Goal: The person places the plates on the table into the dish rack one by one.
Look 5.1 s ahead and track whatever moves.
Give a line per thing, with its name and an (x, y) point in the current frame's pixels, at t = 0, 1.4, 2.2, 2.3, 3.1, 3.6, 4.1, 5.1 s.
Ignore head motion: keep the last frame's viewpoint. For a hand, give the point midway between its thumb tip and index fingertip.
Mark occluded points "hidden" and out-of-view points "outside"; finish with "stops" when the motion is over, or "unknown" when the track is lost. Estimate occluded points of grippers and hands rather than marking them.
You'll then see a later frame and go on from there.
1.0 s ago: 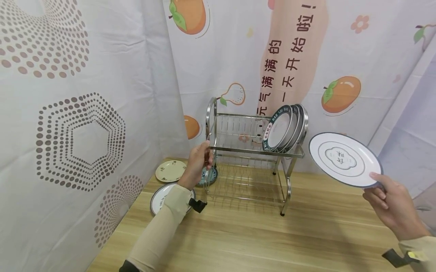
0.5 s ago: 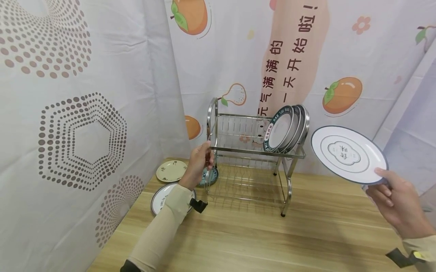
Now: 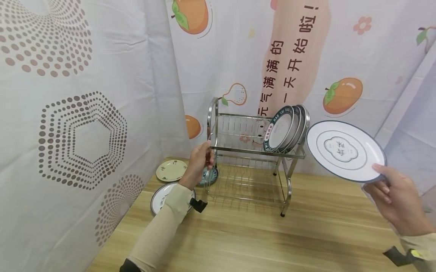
white plate with black emblem: (345, 151) (310, 134) (287, 129) (286, 127) (280, 120) (276, 121) (273, 124) (268, 127)
right hand: (374, 161) (341, 151) (316, 143) (313, 141) (304, 132) (294, 131) (284, 133) (276, 137)

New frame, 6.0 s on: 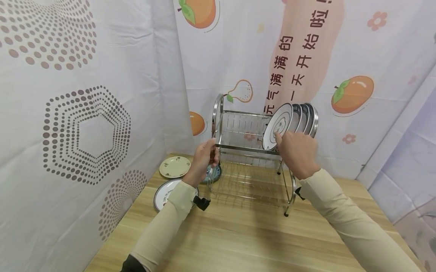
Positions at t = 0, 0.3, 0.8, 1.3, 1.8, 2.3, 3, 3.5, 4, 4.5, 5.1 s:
white plate with red characters: (164, 194) (164, 194) (164, 194) (164, 194) (164, 194) (164, 194) (164, 194) (180, 198) (180, 199) (176, 197) (175, 193)
left hand: (213, 148) (213, 148) (213, 148) (212, 148) (192, 156) (169, 175) (158, 193) (153, 202) (155, 204) (153, 198) (152, 195)
right hand: (284, 142) (295, 142) (323, 155) (312, 158) stops

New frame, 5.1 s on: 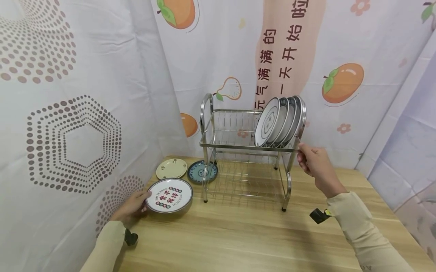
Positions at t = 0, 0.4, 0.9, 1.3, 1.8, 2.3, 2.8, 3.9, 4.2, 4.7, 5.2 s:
white plate with red characters: (168, 196) (169, 192) (175, 190) (180, 189) (189, 191) (197, 196) (205, 200) (221, 203) (225, 201) (229, 201) (233, 201)
left hand: (148, 198) (148, 194) (155, 188) (162, 186) (170, 185) (178, 186) (186, 189) (200, 189) (204, 188) (207, 188) (210, 188)
right hand: (300, 153) (299, 153) (299, 153) (300, 153) (299, 153) (299, 153) (300, 153) (301, 155) (290, 170) (267, 194) (263, 206)

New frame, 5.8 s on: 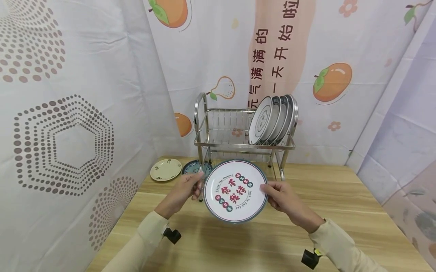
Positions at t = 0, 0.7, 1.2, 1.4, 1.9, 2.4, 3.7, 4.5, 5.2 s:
white plate with red characters: (236, 192) (247, 184) (249, 183) (251, 182) (252, 171) (256, 147) (258, 108) (255, 112) (251, 117)
left hand: (199, 181) (187, 157) (193, 145) stops
right hand: (259, 192) (271, 186) (273, 183) (274, 181) (278, 171) (284, 148) (281, 113) (269, 115) (261, 119)

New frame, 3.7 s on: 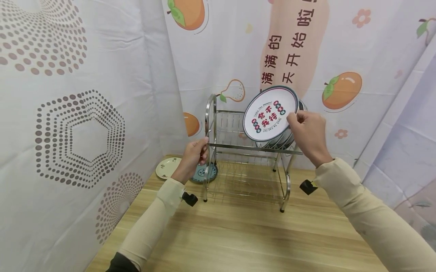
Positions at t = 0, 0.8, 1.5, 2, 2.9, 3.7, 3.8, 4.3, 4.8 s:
white plate with red characters: (270, 115) (267, 119) (263, 123) stops
right hand: (295, 122) (282, 123) (274, 126) (271, 129) (273, 133) (303, 151) (305, 152) (303, 155) (303, 155)

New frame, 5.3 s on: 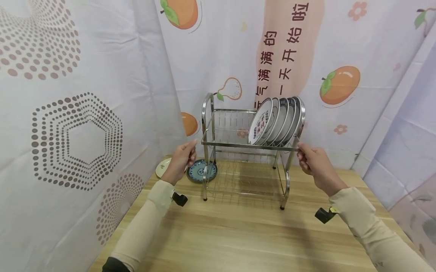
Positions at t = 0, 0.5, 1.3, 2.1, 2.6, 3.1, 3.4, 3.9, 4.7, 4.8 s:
small cream floral plate: (163, 168) (163, 168) (163, 168) (172, 165) stops
left hand: (191, 148) (170, 157) (162, 166) (162, 179) (162, 180) (163, 180) (163, 180) (159, 179) (155, 176) (155, 177)

